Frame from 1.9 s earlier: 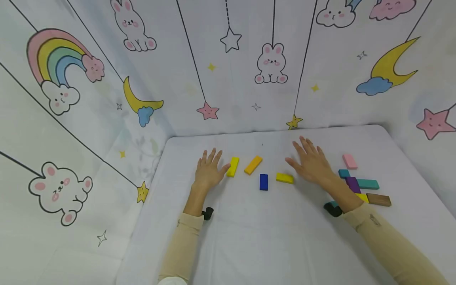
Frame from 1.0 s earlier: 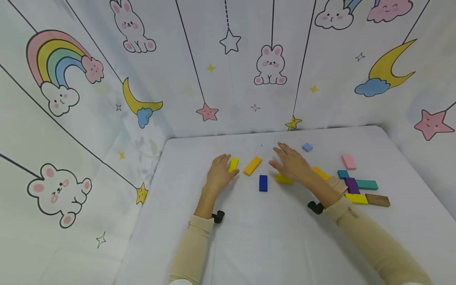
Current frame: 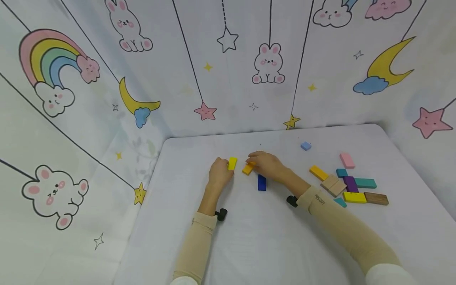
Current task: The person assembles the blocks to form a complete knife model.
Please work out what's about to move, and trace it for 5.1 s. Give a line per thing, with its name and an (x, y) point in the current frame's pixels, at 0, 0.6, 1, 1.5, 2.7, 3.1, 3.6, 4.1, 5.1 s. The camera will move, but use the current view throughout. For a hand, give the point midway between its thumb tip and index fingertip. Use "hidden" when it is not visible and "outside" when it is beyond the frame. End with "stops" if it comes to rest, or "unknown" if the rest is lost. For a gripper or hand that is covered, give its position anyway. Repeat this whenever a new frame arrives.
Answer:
left hand: (231, 168) (231, 167) (231, 166) (230, 165) (230, 163) (232, 163) (241, 164) (249, 167) (251, 170)
right hand: (252, 166) (258, 164) (260, 163) (260, 163) (256, 162) (258, 162) (264, 161) (272, 164) (285, 176)

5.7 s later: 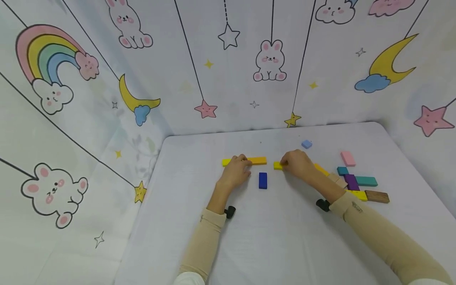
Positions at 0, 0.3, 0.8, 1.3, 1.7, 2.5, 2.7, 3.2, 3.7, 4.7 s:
yellow block: (281, 165) (279, 163) (276, 160) stops
right hand: (285, 165) (283, 163) (279, 160) (277, 159) (276, 159) (272, 166) (269, 172) (266, 181) stops

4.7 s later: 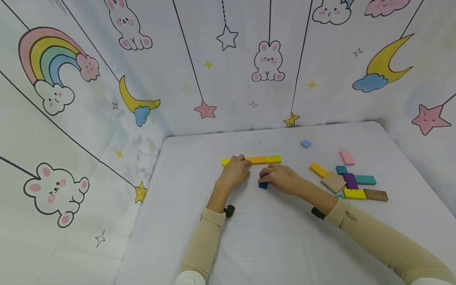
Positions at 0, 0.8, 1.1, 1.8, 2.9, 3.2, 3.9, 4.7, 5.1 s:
dark blue block: (264, 181) (275, 179) (278, 177) (287, 171) (290, 162) stops
right hand: (266, 183) (277, 179) (281, 177) (291, 172) (293, 162) (292, 160) (290, 158) (298, 162) (308, 167)

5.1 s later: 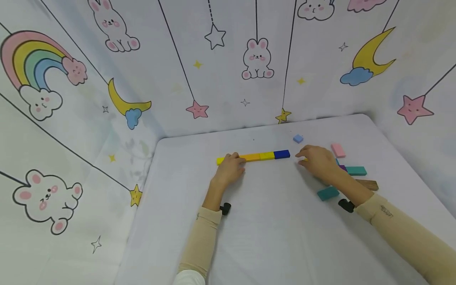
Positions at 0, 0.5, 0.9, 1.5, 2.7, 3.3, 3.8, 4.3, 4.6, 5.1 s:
orange block: (311, 164) (311, 164) (311, 164) (311, 164) (306, 155) (300, 153) (297, 152) stops
right hand: (300, 161) (313, 166) (317, 168) (318, 167) (313, 154) (307, 152) (305, 151) stops

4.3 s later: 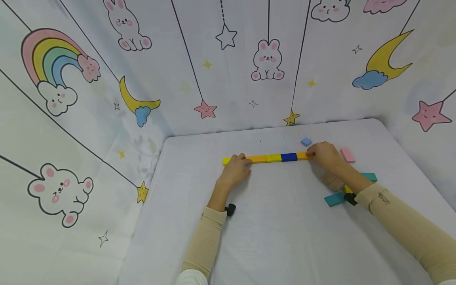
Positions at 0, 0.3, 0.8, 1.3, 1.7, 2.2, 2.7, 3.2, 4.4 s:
light wooden block: (330, 179) (330, 179) (330, 179) (330, 179) (330, 179) (330, 179) (331, 179) (327, 177) (311, 176)
right hand: (311, 155) (311, 155) (311, 156) (313, 156) (321, 161) (329, 170) (333, 177) (329, 177) (316, 177)

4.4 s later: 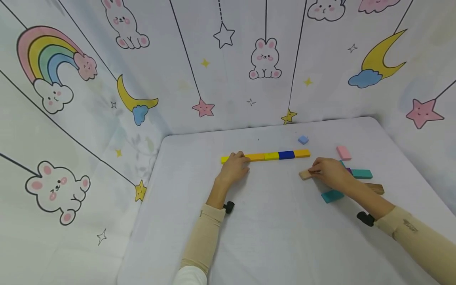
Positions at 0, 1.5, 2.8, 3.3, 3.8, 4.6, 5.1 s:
light wooden block: (309, 173) (285, 171) (270, 166) (267, 165) (264, 163) stops
right hand: (313, 174) (290, 172) (274, 167) (270, 165) stops

